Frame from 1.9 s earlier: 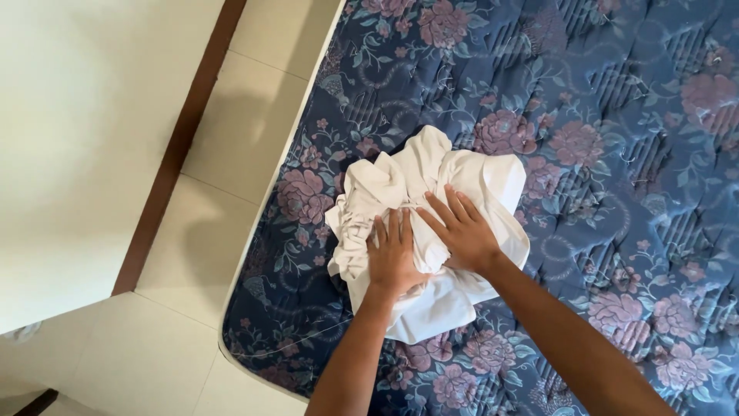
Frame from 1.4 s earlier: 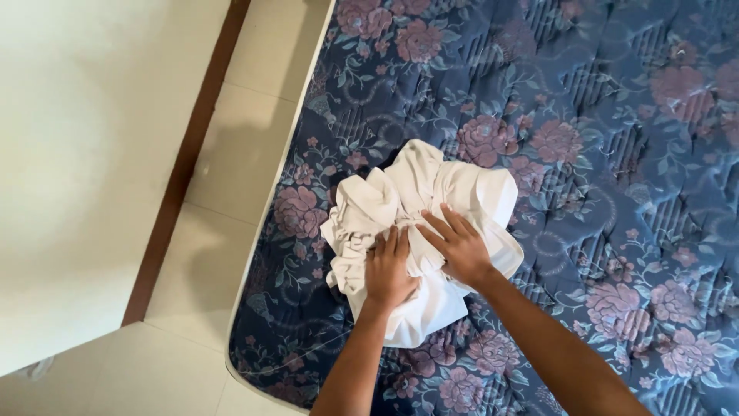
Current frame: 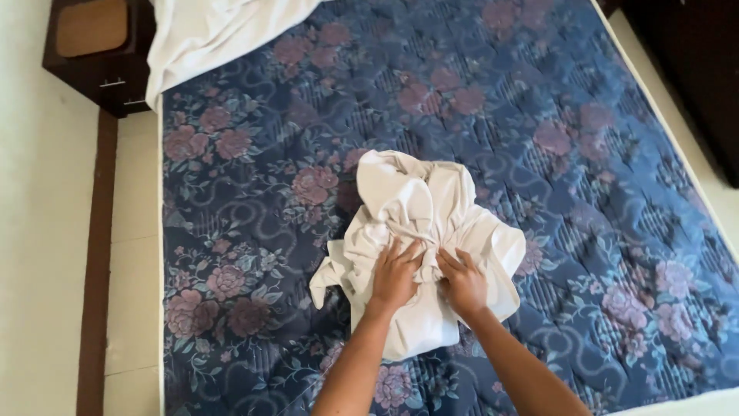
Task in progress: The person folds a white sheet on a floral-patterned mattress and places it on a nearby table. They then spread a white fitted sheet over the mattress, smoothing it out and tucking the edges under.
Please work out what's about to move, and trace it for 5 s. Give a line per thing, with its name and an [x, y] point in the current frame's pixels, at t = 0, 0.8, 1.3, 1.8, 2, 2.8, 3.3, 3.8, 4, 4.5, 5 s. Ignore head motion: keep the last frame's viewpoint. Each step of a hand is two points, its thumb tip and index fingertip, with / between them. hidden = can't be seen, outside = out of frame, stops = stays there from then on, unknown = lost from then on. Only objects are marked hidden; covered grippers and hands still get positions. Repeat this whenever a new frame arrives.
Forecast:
bundled white sheet: [420, 252] [418, 249] [420, 247] [418, 246] [414, 249] [418, 246] [413, 235] [471, 234] [517, 252] [682, 352] outside
left hand: [414, 280]/[426, 254] [418, 299]/[410, 245] [420, 295]/[414, 248] [428, 297]/[411, 247] [419, 304]/[407, 249] [417, 292]/[414, 252] [409, 274]/[414, 245] [455, 263]/[471, 234] [494, 279]/[519, 247] [648, 359]/[708, 343] outside
right hand: [446, 282]/[435, 256] [435, 302]/[425, 245] [429, 295]/[422, 242] [428, 297]/[418, 244] [433, 300]/[414, 248] [444, 290]/[424, 250] [445, 270]/[431, 243] [503, 272]/[496, 237] [550, 293]/[548, 255] outside outside

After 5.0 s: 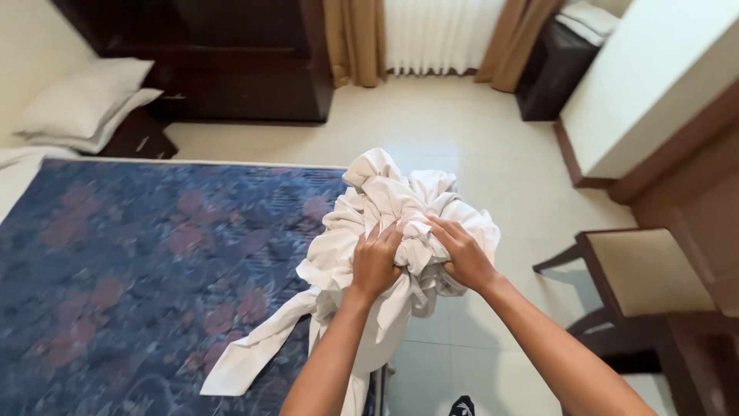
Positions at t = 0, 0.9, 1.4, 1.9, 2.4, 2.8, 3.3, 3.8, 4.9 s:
bundled white sheet: [398, 243] [597, 247] [719, 229] outside [707, 279] [697, 275] [690, 271] [683, 265] [672, 253]
left hand: [392, 257]/[403, 222] [584, 257]/[614, 222] [684, 247]/[733, 212] outside [684, 289]/[702, 266] [677, 293]/[696, 266] [659, 287]/[678, 265] [666, 289]/[685, 265] [644, 272]/[661, 254]
right hand: [450, 257]/[426, 221] [654, 281]/[651, 234] outside outside [735, 310]/outside [718, 310]/[733, 282] [690, 309]/[712, 278] [674, 297]/[680, 270] [671, 285]/[678, 264]

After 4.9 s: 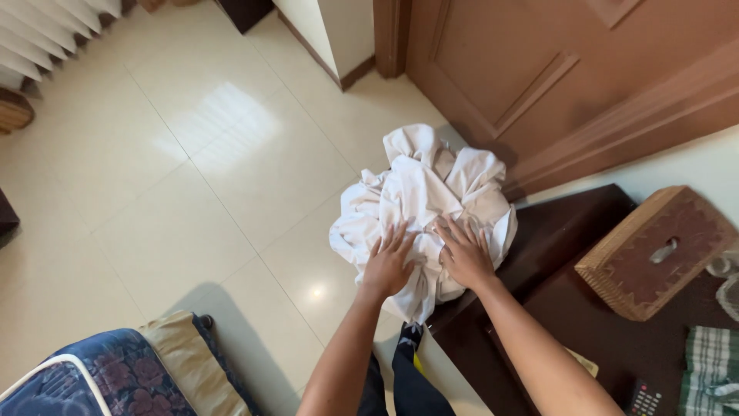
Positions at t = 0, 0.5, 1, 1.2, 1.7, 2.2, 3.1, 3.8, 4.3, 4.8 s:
bundled white sheet: [424, 220] [389, 284] [389, 284] [389, 284] [389, 284] [389, 284] hidden hidden hidden hidden
left hand: [413, 264]/[415, 231] [323, 281]/[316, 249] [195, 381]/[171, 353] outside outside outside outside outside outside outside
right hand: [443, 251]/[436, 223] [433, 259]/[430, 220] [370, 292]/[360, 248] [321, 323]/[302, 282] outside outside outside outside outside outside

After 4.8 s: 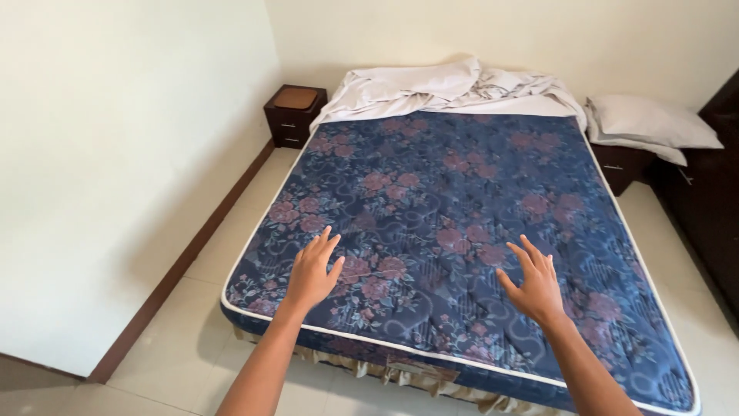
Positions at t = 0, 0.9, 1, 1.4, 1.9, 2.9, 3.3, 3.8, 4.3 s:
left hand: [341, 259]/[337, 236] [215, 249]/[209, 227] [205, 247]/[198, 226] [197, 217]/[190, 199] [210, 181]/[205, 166] [192, 160]/[193, 147] [191, 155]/[193, 143] [217, 138]/[220, 127] [248, 119]/[249, 109]
right hand: [499, 273]/[511, 243] [372, 232]/[379, 204] [360, 228]/[367, 201] [327, 196]/[333, 170] [322, 165]/[326, 144] [299, 165]/[309, 145] [294, 163]/[305, 144] [309, 149]/[320, 132] [332, 129]/[341, 113]

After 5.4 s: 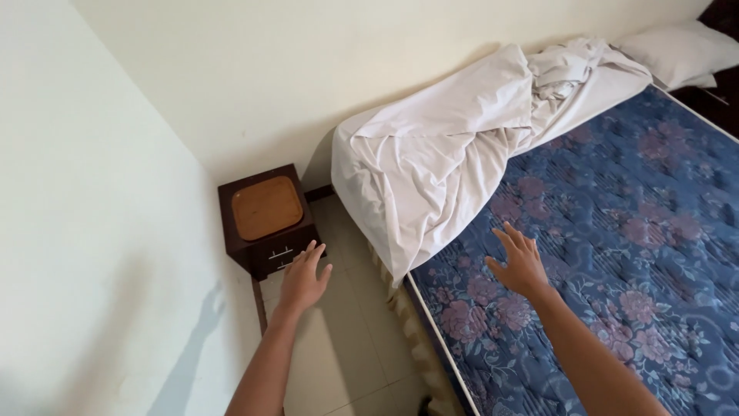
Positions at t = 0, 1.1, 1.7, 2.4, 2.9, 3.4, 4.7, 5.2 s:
large rumpled white bed sheet: [473, 129] [473, 129] [473, 129] [473, 129] [426, 151] [434, 147] [449, 158] [447, 167]
left hand: [329, 266]/[321, 244] [356, 202]/[348, 185] [364, 204]/[358, 192] [370, 202]/[367, 192] [374, 196]/[372, 184] [385, 185]/[382, 167] [420, 197]/[425, 185] [413, 203]/[418, 187]
right hand: [487, 259]/[495, 228] [471, 195]/[474, 173] [447, 193]/[447, 175] [393, 200]/[401, 182] [378, 199]/[386, 174] [408, 187]/[397, 168] [444, 202]/[455, 182] [417, 201]/[428, 180]

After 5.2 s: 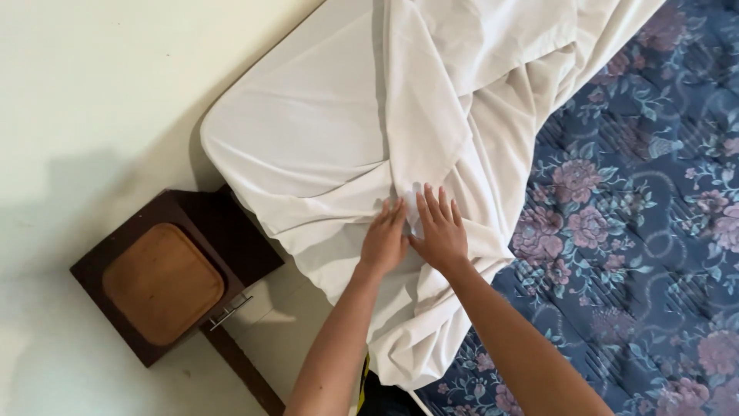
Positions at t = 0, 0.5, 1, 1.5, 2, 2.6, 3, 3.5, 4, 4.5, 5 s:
large rumpled white bed sheet: [445, 127] [444, 115] [457, 97] [497, 106] [514, 114] [485, 118] [471, 123] [471, 123] [468, 128] [497, 108] [527, 114]
left hand: [403, 237]/[403, 202] [426, 217]/[426, 178] [490, 198]/[509, 180] [605, 281]/[624, 263] [655, 324]/[674, 305] [544, 268]/[560, 242] [520, 228]/[533, 205] [538, 199]/[553, 174] [526, 197]/[549, 177] [560, 181]/[581, 168] [619, 227]/[645, 208]
right hand: [409, 238]/[419, 191] [443, 212]/[434, 195] [537, 244]/[532, 222] [629, 303]/[648, 272] [689, 353]/[698, 323] [612, 312]/[641, 290] [569, 260]/[596, 234] [546, 218]/[586, 189] [539, 212]/[555, 187] [588, 215]/[606, 183] [666, 273]/[697, 244]

